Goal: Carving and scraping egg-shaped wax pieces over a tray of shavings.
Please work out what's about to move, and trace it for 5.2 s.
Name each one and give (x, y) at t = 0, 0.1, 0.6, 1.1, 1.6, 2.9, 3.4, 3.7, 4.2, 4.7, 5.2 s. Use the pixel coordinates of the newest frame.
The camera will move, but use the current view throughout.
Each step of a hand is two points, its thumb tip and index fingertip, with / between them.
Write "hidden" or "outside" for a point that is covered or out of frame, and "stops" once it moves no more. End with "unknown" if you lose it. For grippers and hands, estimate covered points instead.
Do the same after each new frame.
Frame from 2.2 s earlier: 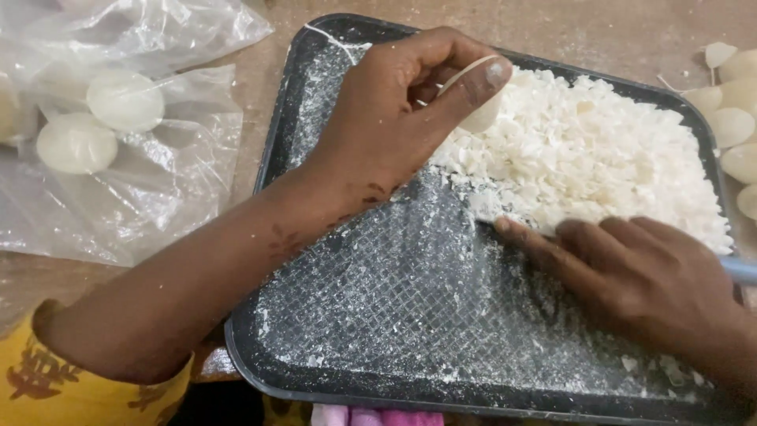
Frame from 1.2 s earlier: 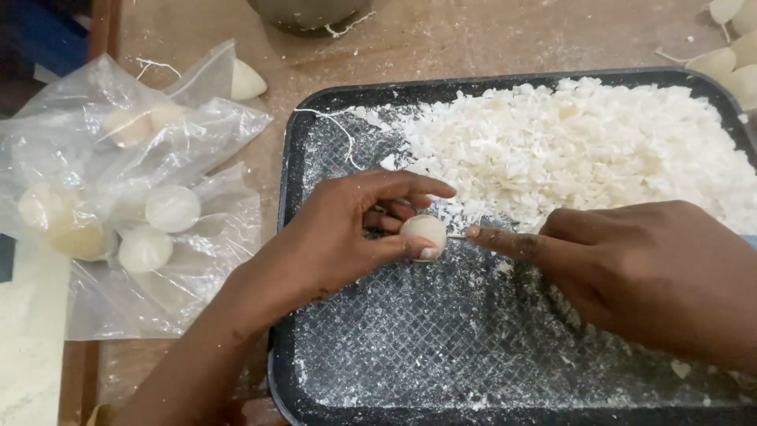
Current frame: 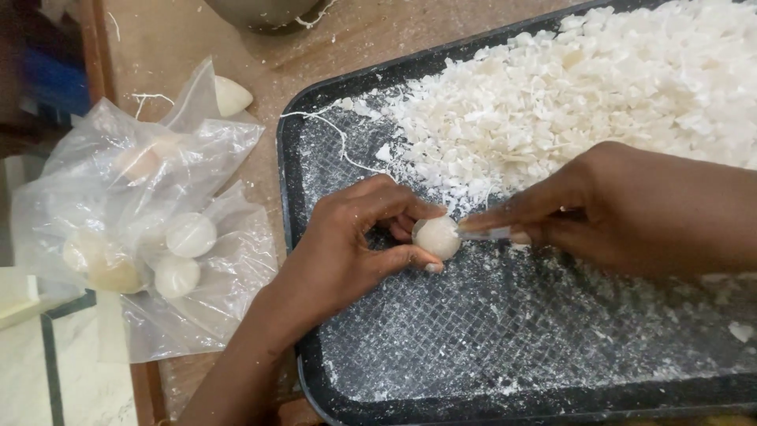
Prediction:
egg-shaped white wax piece: (438, 238) (441, 236) (408, 213) (408, 214) (431, 207) (444, 215) (426, 227) (427, 229) (449, 241) (442, 229) (447, 234)
knife with blue handle: (497, 233) (498, 231) (477, 197) (458, 202) (463, 212) (471, 208) (458, 219) (458, 224) (470, 235) (465, 226) (469, 232)
left hand: (436, 267)/(442, 217) (441, 266)/(443, 215) (364, 161)/(436, 186) (383, 124)/(422, 213) (387, 155)/(437, 192) (422, 179)/(450, 205) (395, 128)/(443, 226) (381, 143)/(443, 222) (416, 194)/(463, 224) (429, 144)/(451, 232) (437, 162)/(468, 221)
right hand: (521, 258)/(469, 230) (533, 253)/(484, 233) (568, 206)/(485, 187) (527, 207)/(478, 183) (504, 228)/(499, 232) (513, 221)/(506, 229) (532, 221)/(492, 197) (507, 238)/(506, 219) (490, 258)/(504, 271) (530, 227)/(518, 204) (526, 245)/(524, 228)

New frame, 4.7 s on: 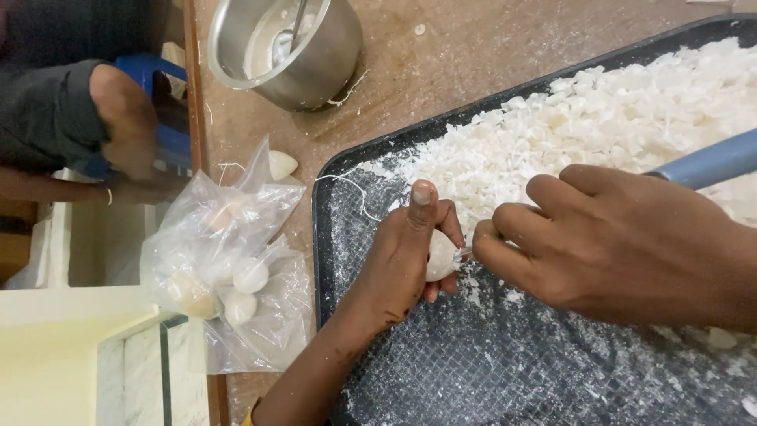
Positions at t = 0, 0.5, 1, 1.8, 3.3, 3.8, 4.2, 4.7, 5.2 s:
egg-shaped white wax piece: (440, 256) (442, 260) (445, 275) (445, 254) (423, 198) (431, 201) (426, 193) (418, 196) (415, 210)
knife with blue handle: (468, 252) (473, 257) (476, 262) (471, 253) (466, 207) (468, 209) (473, 171) (475, 176) (471, 199)
left hand: (418, 187)/(454, 257) (423, 202)/(464, 248) (415, 235)/(459, 260) (427, 218)/(461, 245) (384, 174)/(428, 171) (392, 175)/(437, 178) (392, 176)/(419, 166) (394, 188)/(416, 165) (392, 180)/(428, 196)
right hand: (529, 249)/(515, 229) (525, 266)/(524, 251) (492, 281)/(536, 314) (502, 262)/(538, 278) (506, 212)/(530, 204) (500, 218)/(537, 214) (513, 188)/(520, 172) (551, 193)/(499, 156) (550, 206)/(502, 175)

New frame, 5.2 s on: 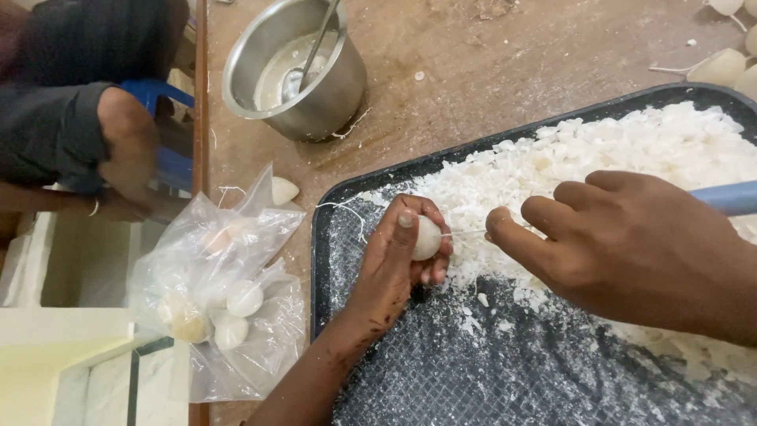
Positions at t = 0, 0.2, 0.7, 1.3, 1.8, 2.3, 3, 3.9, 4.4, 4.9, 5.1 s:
egg-shaped white wax piece: (425, 238) (419, 235) (411, 234) (393, 239) (404, 230) (412, 233) (433, 237) (449, 247) (431, 249) (428, 271) (430, 277)
knife with blue handle: (475, 232) (474, 236) (466, 233) (550, 219) (496, 217) (577, 275) (490, 237) (491, 257) (488, 254) (479, 268) (475, 281)
left hand: (405, 209)/(437, 227) (419, 216)/(435, 222) (407, 216)/(426, 220) (378, 207)/(412, 215) (390, 215)/(418, 196) (384, 200)/(424, 201) (423, 218)/(447, 208) (474, 256)/(480, 234) (380, 201)/(445, 196) (427, 217)/(470, 209) (424, 227)/(472, 222)
right hand: (548, 241)/(504, 212) (547, 255)/(504, 217) (536, 254)/(508, 227) (581, 228)/(619, 246) (513, 238)/(522, 220) (564, 281)/(585, 287) (541, 270)/(548, 250) (511, 271)/(551, 297) (554, 275)/(529, 240) (522, 300)/(522, 262) (510, 306)/(539, 297)

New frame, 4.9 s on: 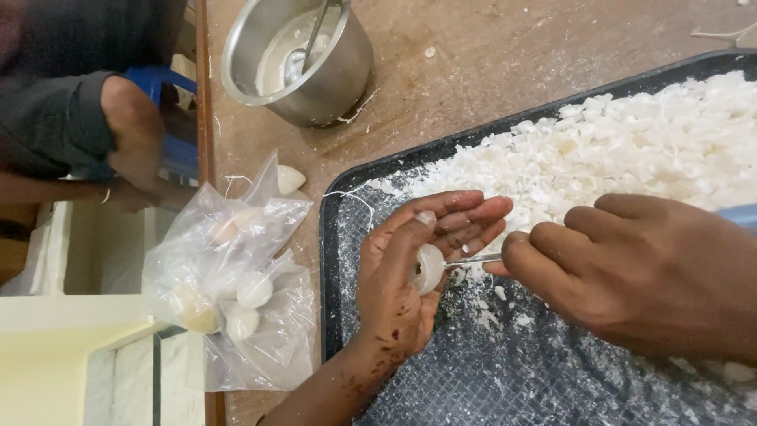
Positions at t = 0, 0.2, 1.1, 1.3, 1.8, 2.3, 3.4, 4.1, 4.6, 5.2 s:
egg-shaped white wax piece: (428, 269) (430, 278) (422, 277) (419, 276) (426, 250) (434, 232) (436, 206) (435, 229) (434, 229) (444, 231)
knife with blue handle: (483, 259) (478, 272) (476, 275) (477, 280) (487, 249) (503, 218) (493, 203) (489, 225) (492, 224) (496, 230)
left hand: (425, 210)/(473, 199) (422, 223)/(476, 215) (383, 201)/(461, 216) (361, 209)/(454, 224) (383, 199)/(454, 173) (405, 207)/(457, 209) (418, 205)/(438, 178) (427, 244)/(451, 195) (426, 215)/(451, 189) (425, 208)/(464, 207)
right hand: (529, 294)/(530, 252) (517, 300)/(547, 288) (531, 308)/(525, 266) (515, 312)/(537, 282) (534, 286)/(551, 256) (604, 226)/(535, 205) (586, 235)/(520, 189) (589, 266)/(524, 217) (601, 263)/(526, 216) (592, 258)/(523, 219)

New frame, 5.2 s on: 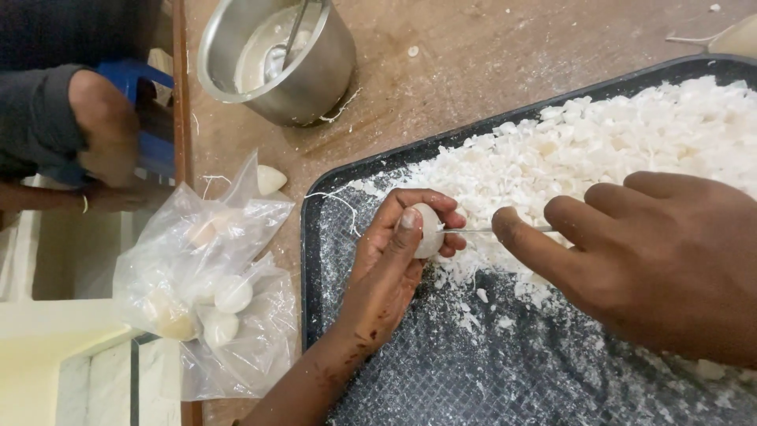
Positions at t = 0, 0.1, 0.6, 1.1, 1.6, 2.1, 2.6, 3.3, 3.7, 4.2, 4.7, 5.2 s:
egg-shaped white wax piece: (426, 231) (427, 232) (430, 243) (441, 252) (415, 269) (409, 268) (435, 286) (450, 305) (436, 305) (429, 292) (419, 284) (421, 282)
knife with blue handle: (478, 231) (478, 233) (476, 243) (479, 260) (468, 259) (456, 263) (454, 276) (466, 245) (465, 240) (458, 226) (462, 275) (472, 288)
left hand: (408, 209)/(445, 208) (404, 209)/(444, 211) (406, 215)/(446, 234) (423, 225)/(454, 244) (384, 207)/(434, 259) (382, 207)/(427, 259) (412, 228)/(446, 264) (419, 259)/(414, 251) (429, 324)/(435, 302) (431, 309)/(423, 292) (423, 302)/(407, 294) (430, 297)/(412, 278)
right hand: (568, 257)/(503, 220) (579, 258)/(509, 223) (567, 269)/(511, 233) (505, 281)/(509, 290) (537, 259)/(500, 239) (521, 278)/(500, 250) (464, 301)/(510, 313) (506, 270)/(525, 264) (518, 260)/(505, 242) (520, 264)/(463, 208) (557, 317)/(489, 272) (558, 389)/(497, 296)

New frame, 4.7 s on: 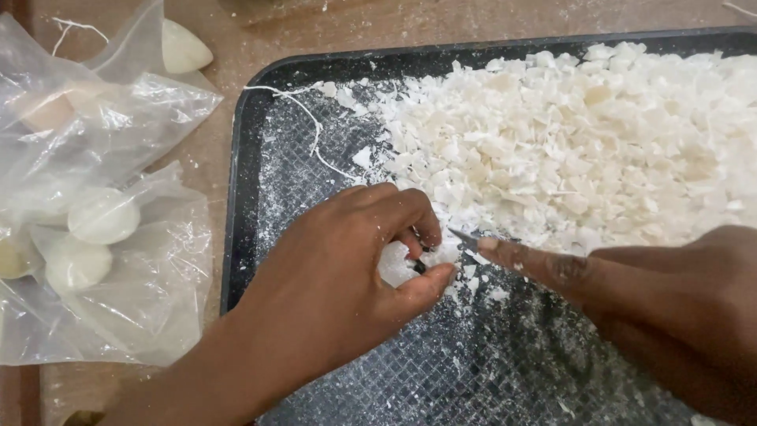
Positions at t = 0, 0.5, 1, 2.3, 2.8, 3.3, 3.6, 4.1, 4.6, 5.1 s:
egg-shaped white wax piece: (439, 252) (446, 252) (461, 271) (445, 242) (447, 247) (459, 261) (463, 256) (449, 251) (467, 257) (468, 254)
knife with blue handle: (473, 241) (474, 255) (479, 264) (468, 244) (467, 242) (475, 248) (514, 252) (522, 260) (519, 269) (472, 252)
left hand: (443, 278)/(419, 262) (456, 275)/(436, 245) (474, 295)/(451, 267) (448, 265)/(432, 242) (447, 269)/(424, 260) (459, 282)/(434, 271) (472, 283)/(436, 279) (446, 267)/(444, 244) (453, 271)/(454, 253) (452, 268)/(454, 255)
right hand: (575, 311)/(510, 246) (553, 384)/(499, 269) (544, 371)/(493, 266) (566, 338)/(499, 262) (578, 312)/(494, 262) (568, 334)/(498, 250) (560, 313)/(520, 235) (580, 300)/(519, 256) (586, 304)/(521, 269) (572, 310)/(505, 260)

